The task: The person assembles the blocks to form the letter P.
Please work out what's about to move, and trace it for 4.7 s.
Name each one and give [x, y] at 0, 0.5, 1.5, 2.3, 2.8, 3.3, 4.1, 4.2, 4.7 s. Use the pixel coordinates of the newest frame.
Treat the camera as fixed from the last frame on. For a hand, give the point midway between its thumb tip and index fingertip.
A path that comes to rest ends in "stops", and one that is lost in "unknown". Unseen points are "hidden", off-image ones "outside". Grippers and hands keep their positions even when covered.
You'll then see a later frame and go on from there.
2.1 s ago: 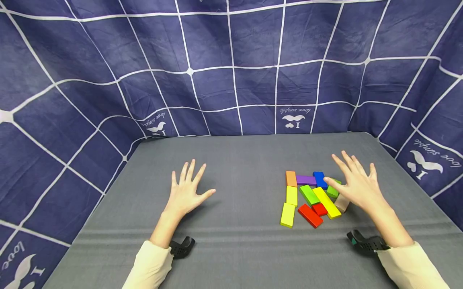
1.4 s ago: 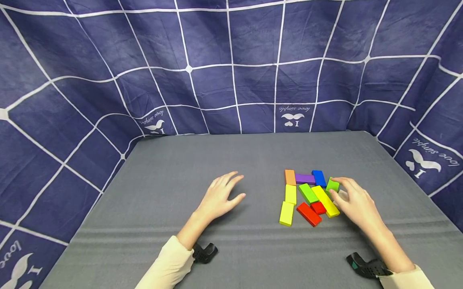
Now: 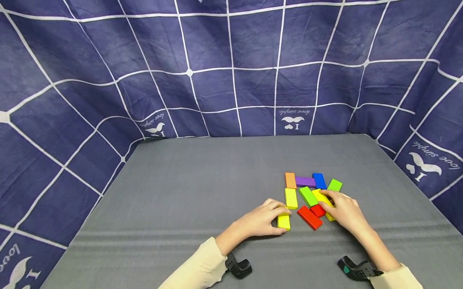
short yellow block: [284, 220] [260, 200] [243, 187] stops
long yellow block: [326, 204] [325, 204] [275, 201] [247, 211] stops
left hand: [288, 225] [262, 207] [244, 188] [242, 189] [239, 198] [243, 198] [243, 202] [246, 202] [248, 207]
right hand: [321, 199] [322, 200] [270, 200] [246, 201] [244, 200] [247, 199] [246, 199] [247, 199] [288, 181]

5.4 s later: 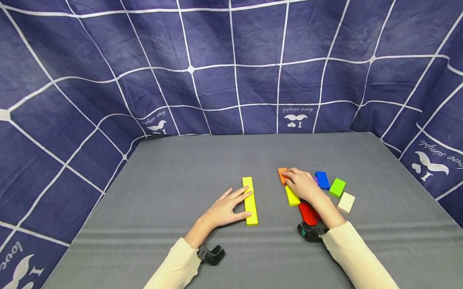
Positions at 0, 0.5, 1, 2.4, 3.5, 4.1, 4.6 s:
short yellow block: [247, 185] [247, 185] [247, 185] hidden [261, 187] stops
long yellow block: [250, 208] [250, 208] [250, 208] hidden [264, 212] stops
orange block: [284, 176] [263, 167] [246, 167] [259, 173] stops
short yellow block: [292, 196] [292, 196] [292, 196] [292, 196] [292, 196] [289, 189] [281, 171]
right hand: [283, 177] [261, 169] [244, 170] [258, 177] [292, 195] [289, 194] [280, 175]

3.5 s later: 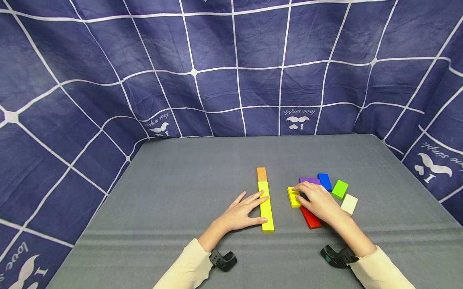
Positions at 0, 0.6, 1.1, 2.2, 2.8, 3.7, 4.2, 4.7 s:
short yellow block: [263, 189] [263, 189] [263, 189] [263, 189] [264, 192] [265, 202] [266, 208] [266, 208]
long yellow block: [266, 214] [266, 214] [266, 214] [266, 214] [267, 216] [268, 229] [269, 236] [269, 236]
orange block: [262, 174] [262, 174] [262, 174] [262, 174] [261, 176] [263, 188] stops
short yellow block: [294, 197] [291, 190] [283, 173] [261, 160] [259, 163] [261, 172] stops
right hand: [294, 196] [291, 195] [282, 177] [261, 166] [260, 170] [261, 181] [280, 180] [305, 185]

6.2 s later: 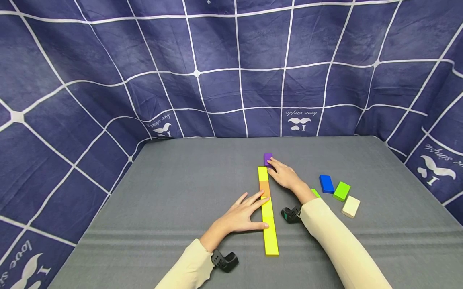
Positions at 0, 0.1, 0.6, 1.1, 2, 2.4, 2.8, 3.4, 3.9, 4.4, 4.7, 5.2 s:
green block: [315, 197] [315, 197] [315, 197] [315, 197] [315, 197] [315, 197] [315, 197] [294, 175] [278, 164] stops

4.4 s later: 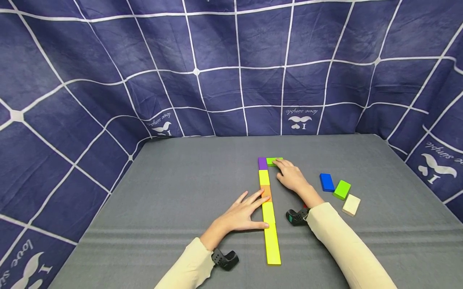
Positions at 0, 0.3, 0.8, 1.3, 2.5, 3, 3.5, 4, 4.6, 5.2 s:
blue block: [327, 182] [327, 182] [326, 181] [308, 171] [293, 165] stops
green block: [342, 189] [342, 189] [342, 189] [342, 189] [342, 189] [342, 189] [342, 189] [323, 181] [310, 175] [311, 175]
right hand: [274, 168] [292, 168] [327, 182] [309, 173] [295, 167] [321, 176] [343, 189] [325, 183] [310, 176] [328, 182]

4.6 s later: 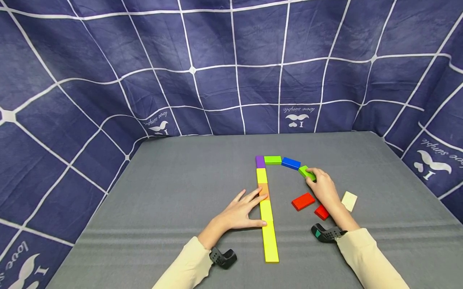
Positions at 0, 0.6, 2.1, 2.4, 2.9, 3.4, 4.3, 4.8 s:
cream block: [349, 201] hidden [314, 194] [309, 191] [311, 190] stops
small square red block: [321, 212] [321, 212] [321, 212] [321, 212] hidden hidden [321, 212] [282, 203]
right hand: [307, 174] [325, 180] [311, 197] [308, 194] [301, 198] [294, 205] [319, 216] [281, 206]

